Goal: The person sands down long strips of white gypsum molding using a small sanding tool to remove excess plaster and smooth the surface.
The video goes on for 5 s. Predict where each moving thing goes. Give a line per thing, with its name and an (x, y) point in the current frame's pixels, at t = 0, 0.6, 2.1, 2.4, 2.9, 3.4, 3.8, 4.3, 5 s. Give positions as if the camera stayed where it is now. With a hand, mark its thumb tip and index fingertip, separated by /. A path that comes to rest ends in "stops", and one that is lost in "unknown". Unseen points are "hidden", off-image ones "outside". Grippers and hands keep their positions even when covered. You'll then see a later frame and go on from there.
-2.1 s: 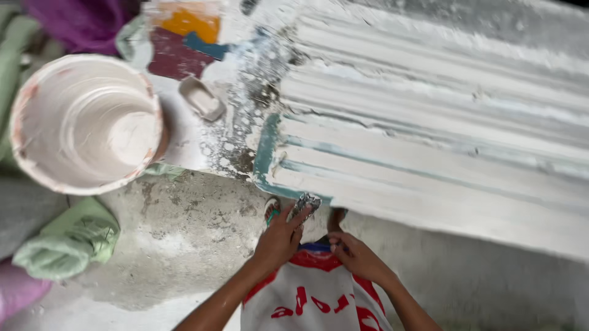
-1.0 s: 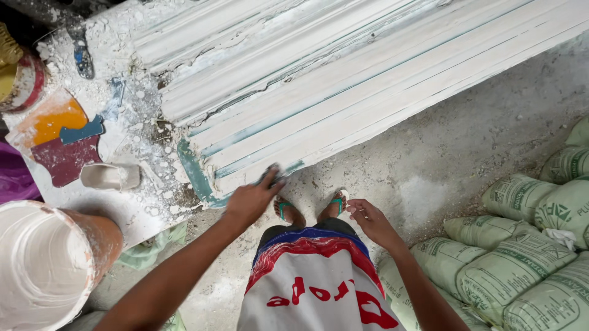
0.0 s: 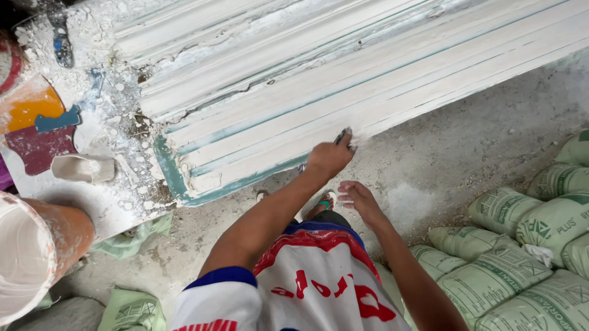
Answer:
plaster-caked putty knife scraper: (341, 139) (378, 129) (295, 183) (360, 147) (368, 146) (482, 105) (391, 132) (425, 104) (485, 81)
left hand: (335, 158)/(347, 154) (374, 148)/(386, 141) (302, 182)/(300, 181) (361, 158)/(361, 154) (367, 153)/(364, 152) (481, 116)/(478, 108) (379, 154)/(397, 138) (420, 126)/(438, 114) (474, 104)/(481, 99)
right hand: (347, 185)/(341, 184) (401, 192)/(392, 190) (398, 174)/(391, 175) (415, 170)/(407, 170) (422, 169)/(414, 170) (497, 150)/(484, 152) (476, 128)/(462, 128) (452, 124)/(430, 126) (464, 135)/(446, 137)

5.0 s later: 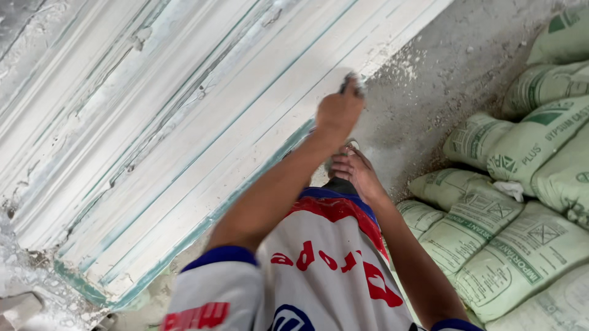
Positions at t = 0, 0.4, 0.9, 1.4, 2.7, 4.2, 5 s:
plaster-caked putty knife scraper: (348, 86) (268, 166) (393, 40) (375, 65) (418, 29) outside outside
left hand: (343, 118)/(353, 106) (261, 191)/(280, 167) (392, 65)/(405, 52) (375, 89)/(391, 75) (410, 64)/(433, 30) outside outside
right hand: (350, 150)/(341, 148) (377, 161)/(367, 158) (426, 87)/(411, 91) (458, 53)/(439, 62) (501, 42)/(478, 52) outside outside

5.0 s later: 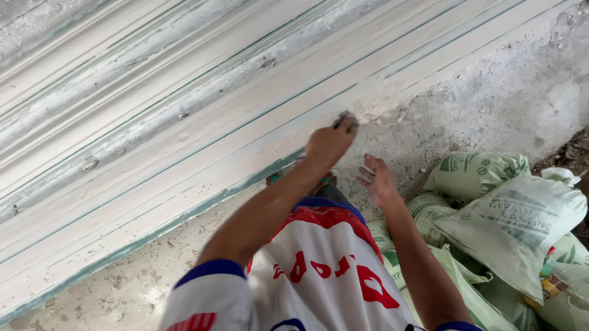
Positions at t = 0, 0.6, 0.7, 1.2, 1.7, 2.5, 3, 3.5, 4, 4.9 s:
plaster-caked putty knife scraper: (341, 122) (278, 165) (280, 163) (318, 151) (292, 162) (314, 149) (344, 127) (374, 106) (342, 135) (414, 85)
left hand: (352, 140)/(354, 126) (265, 187)/(287, 172) (266, 183)/(291, 169) (314, 168)/(327, 163) (281, 184)/(303, 165) (296, 173)/(327, 156) (344, 152)/(354, 137) (366, 132)/(385, 116) (330, 159)/(353, 141) (406, 108)/(419, 96)
right hand: (371, 156)/(366, 155) (399, 161)/(389, 159) (403, 158)/(393, 155) (400, 155)/(390, 154) (407, 164)/(398, 163) (413, 159)/(403, 158) (412, 132)/(401, 131) (432, 113)/(418, 116) (466, 82)/(444, 86) (464, 92)/(437, 92)

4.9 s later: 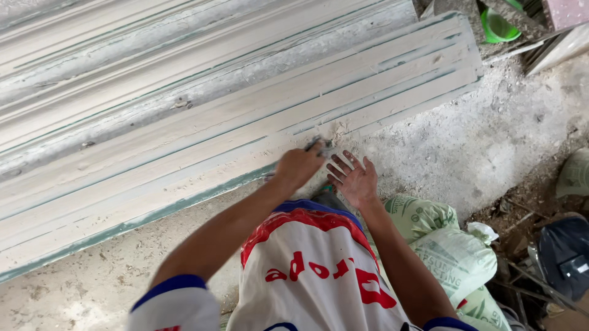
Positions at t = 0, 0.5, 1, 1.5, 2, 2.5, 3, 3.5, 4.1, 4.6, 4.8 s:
plaster-caked putty knife scraper: (316, 146) (357, 131) (294, 163) (377, 124) (444, 97) (470, 86) (427, 105) (463, 93) (489, 86) (493, 81) (491, 74)
left hand: (308, 166)/(319, 156) (352, 146)/(358, 145) (278, 180)/(302, 169) (370, 143)/(390, 131) (432, 121)/(441, 117) (476, 102)/(476, 98) (425, 122)/(435, 114) (461, 109)/(466, 104) (491, 109)/(500, 87) (504, 98)/(503, 74) (504, 90)/(500, 67)
right hand: (364, 157)/(345, 152) (369, 167)/(354, 161) (389, 154)/(369, 151) (458, 119)/(436, 120) (470, 105)/(450, 102) (489, 108)/(467, 107) (500, 112)/(477, 110) (497, 98)/(473, 98) (509, 88)/(481, 90) (489, 68)/(467, 80) (469, 77)/(451, 88)

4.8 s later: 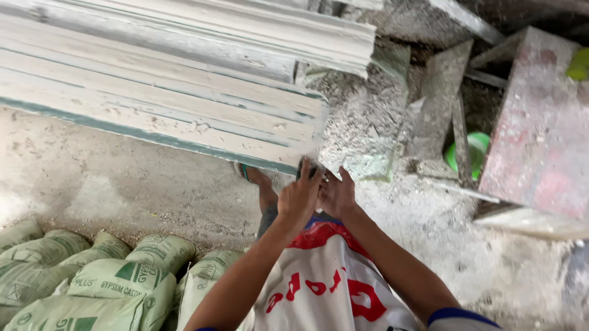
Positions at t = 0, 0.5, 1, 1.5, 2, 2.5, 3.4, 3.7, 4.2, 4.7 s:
plaster-caked putty knife scraper: (307, 171) (306, 177) (312, 153) (311, 150) (318, 125) (320, 104) (321, 133) (315, 129) (183, 235) (21, 256)
left hand: (307, 192)/(321, 171) (310, 195)/(320, 175) (316, 173)/(327, 154) (314, 171)/(327, 151) (323, 142)/(333, 130) (327, 121)/(337, 112) (328, 152)/(336, 136) (315, 150)/(322, 117) (183, 237)/(183, 229) (16, 260)/(40, 249)
right hand: (340, 171)/(323, 170) (337, 161)/(319, 164) (338, 161)/(321, 164) (339, 160)/(322, 164) (342, 157)/(325, 162) (348, 159)/(332, 161) (370, 170)/(356, 167) (343, 158)/(340, 159) (232, 198)/(234, 200) (66, 213)/(79, 216)

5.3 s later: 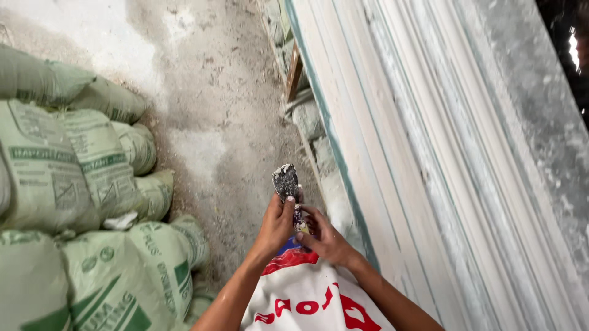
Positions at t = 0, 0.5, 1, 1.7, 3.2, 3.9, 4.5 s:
plaster-caked putty knife scraper: (289, 192) (285, 67) outside outside outside outside outside
left hand: (289, 196)/(296, 190) (264, 62)/(265, 34) outside outside outside outside outside
right hand: (297, 234)/(300, 203) (290, 82)/(288, 81) outside outside outside outside outside

